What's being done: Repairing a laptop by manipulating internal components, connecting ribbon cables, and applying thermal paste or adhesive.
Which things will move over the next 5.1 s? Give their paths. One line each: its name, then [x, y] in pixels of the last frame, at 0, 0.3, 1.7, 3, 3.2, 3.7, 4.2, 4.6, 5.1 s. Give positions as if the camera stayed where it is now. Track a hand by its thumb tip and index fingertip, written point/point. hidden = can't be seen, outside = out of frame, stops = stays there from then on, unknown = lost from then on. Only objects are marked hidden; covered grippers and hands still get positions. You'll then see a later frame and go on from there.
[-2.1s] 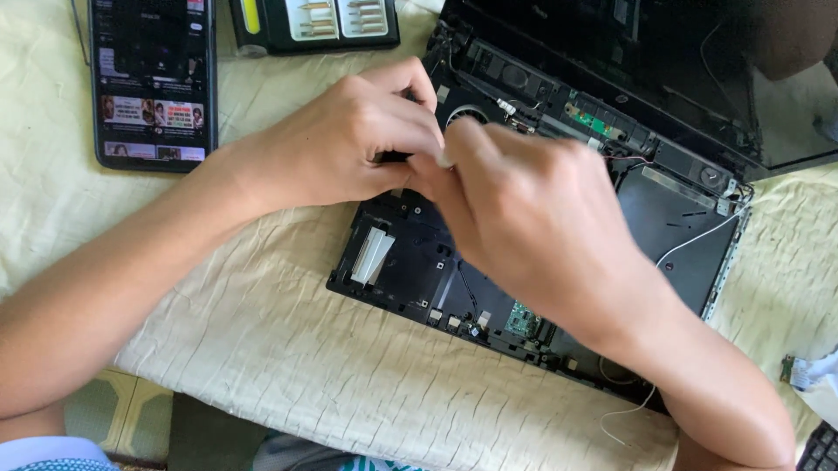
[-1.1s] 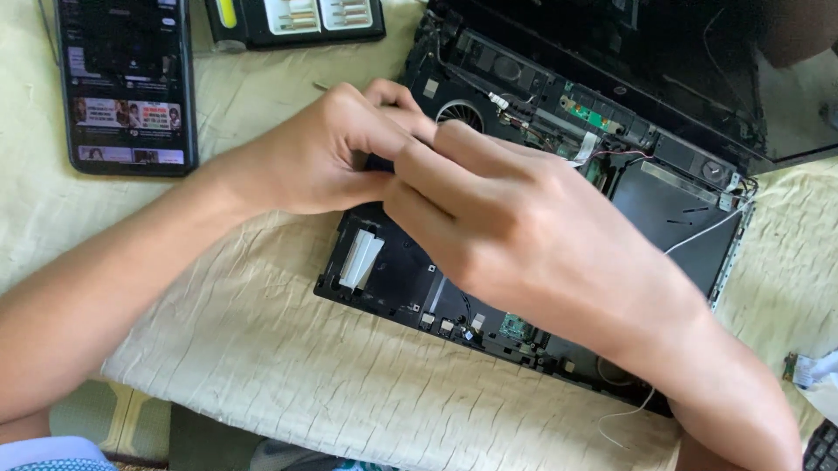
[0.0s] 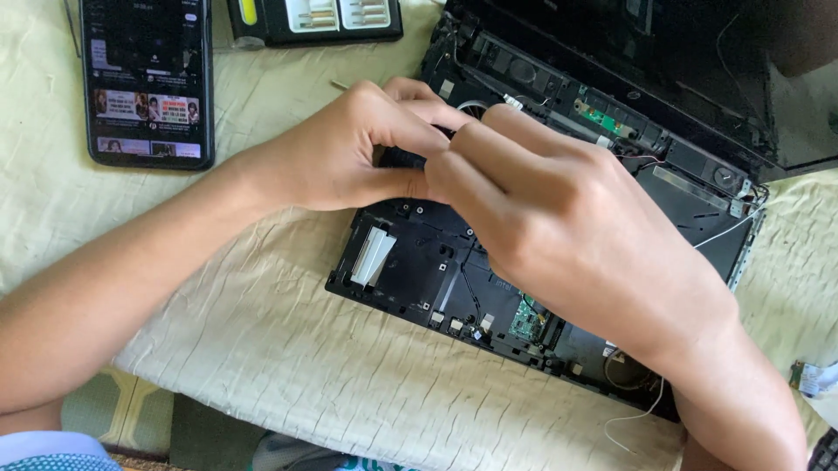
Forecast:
small white-handled screwdriver: hidden [463, 141] [456, 167] [437, 175] [434, 176] [444, 172] [454, 168] [459, 167] [451, 173]
left hand: [451, 196]/[472, 185] [461, 194]/[473, 180] [459, 198]/[455, 175] [454, 198]/[446, 190] [454, 191]/[451, 201] [457, 189]/[450, 191] [454, 190]/[462, 182] [452, 206]/[458, 179] [460, 190]/[447, 200]
right hand: [476, 152]/[474, 199] [436, 153]/[501, 184] [443, 164]/[484, 178] [396, 163]/[477, 182] [460, 159]/[458, 173] [440, 188]/[447, 171] [440, 175]/[458, 158] [441, 160]/[514, 201] [477, 168]/[485, 186]

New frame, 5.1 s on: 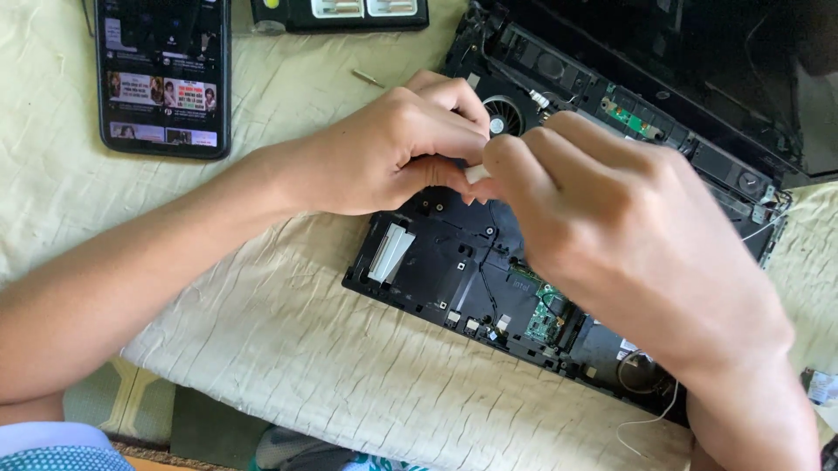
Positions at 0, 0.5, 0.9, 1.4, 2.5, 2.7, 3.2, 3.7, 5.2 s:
small white-handled screwdriver: [477, 173] [478, 182] [478, 191] [468, 200] [470, 215] hidden hidden hidden hidden
left hand: [485, 190]/[470, 200] [477, 183]/[471, 199] [467, 222]/[467, 222] [463, 222]/[478, 221] [466, 221]/[458, 239] [467, 220]/[458, 236] [467, 221]/[471, 234] [459, 216]/[469, 221] [459, 225]/[465, 241]
right hand: [503, 168]/[513, 188] [506, 153]/[511, 179] [503, 186]/[519, 216] [506, 194]/[498, 212] [454, 212]/[497, 217] [488, 197]/[495, 226] [462, 203]/[494, 227] [404, 213]/[488, 220] [491, 194]/[507, 232]

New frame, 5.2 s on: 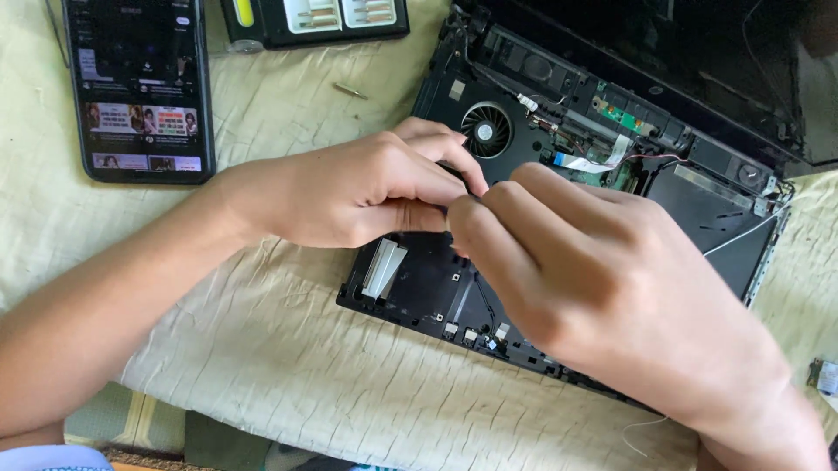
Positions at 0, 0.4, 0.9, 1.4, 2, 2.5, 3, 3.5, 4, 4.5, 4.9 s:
small white-handled screwdriver: hidden hidden hidden [452, 214] [500, 244] [532, 247] [529, 247] [526, 246] [524, 246] [519, 247] [515, 249]
left hand: [454, 237]/[461, 251] [459, 245]/[450, 244] [458, 236]/[441, 249] [447, 223]/[459, 246] [488, 254]/[502, 259] [520, 246]/[518, 253] [530, 278]/[513, 244] [508, 253]/[490, 268] [523, 260]/[512, 265] [521, 285]/[527, 253] [496, 260]/[518, 265]
right hand: [484, 207]/[502, 245] [452, 201]/[490, 248] [486, 199]/[506, 241] [452, 212]/[494, 245] [482, 248]/[552, 277] [515, 250]/[574, 272] [505, 241]/[560, 269] [562, 244]/[559, 275] [501, 260]/[558, 275] [467, 255]/[552, 276] [548, 267]/[565, 290]

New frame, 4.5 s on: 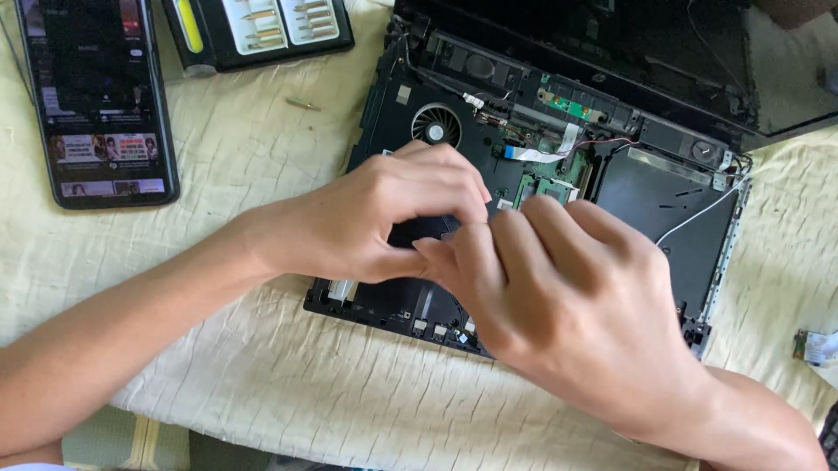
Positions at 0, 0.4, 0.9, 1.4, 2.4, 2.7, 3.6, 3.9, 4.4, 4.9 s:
small white-handled screwdriver: [462, 238] [458, 239] [454, 241] [454, 243] [455, 248] [455, 246] [456, 242] [461, 239] [497, 238] [604, 224]
left hand: [465, 273]/[476, 244] [453, 253]/[474, 257] [459, 241]/[450, 257] [460, 261]/[465, 254] [461, 259]/[468, 258] [461, 263]/[468, 250] [465, 241]/[456, 254] [459, 235]/[463, 250] [474, 248]/[483, 235] [475, 240]/[455, 241]
right hand: [413, 249]/[495, 262] [483, 253]/[502, 273] [423, 251]/[494, 266] [504, 214]/[502, 257] [479, 252]/[493, 264] [474, 243]/[485, 262] [446, 228]/[510, 287] [449, 227]/[510, 284] [475, 230]/[532, 270] [627, 224]/[631, 230]

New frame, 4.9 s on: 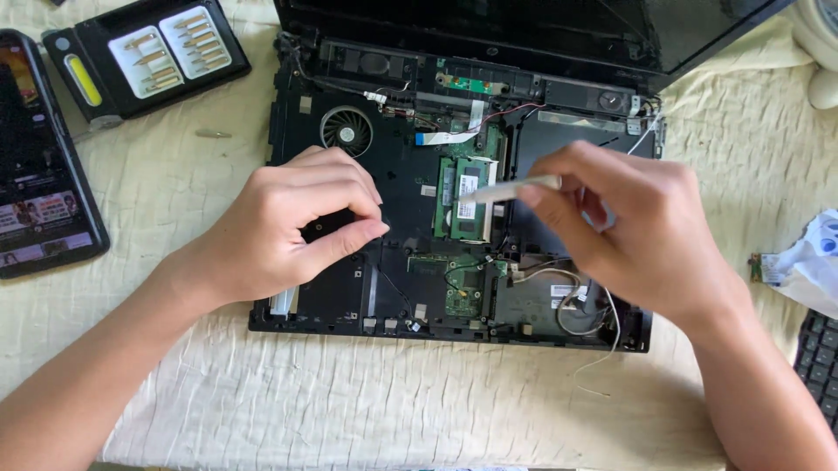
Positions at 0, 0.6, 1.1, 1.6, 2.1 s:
small white-handled screwdriver: [508, 191] [587, 90] [547, 103] [514, 123] [518, 120]
left hand: [385, 231]/[369, 236] [298, 168]/[321, 176] [330, 171]/[340, 182] [316, 174]/[343, 189] [329, 169]/[342, 156]
right hand: [527, 187]/[534, 192] [612, 83]/[613, 79] [554, 116]/[564, 105] [529, 128]/[533, 107] [537, 119]/[558, 77]

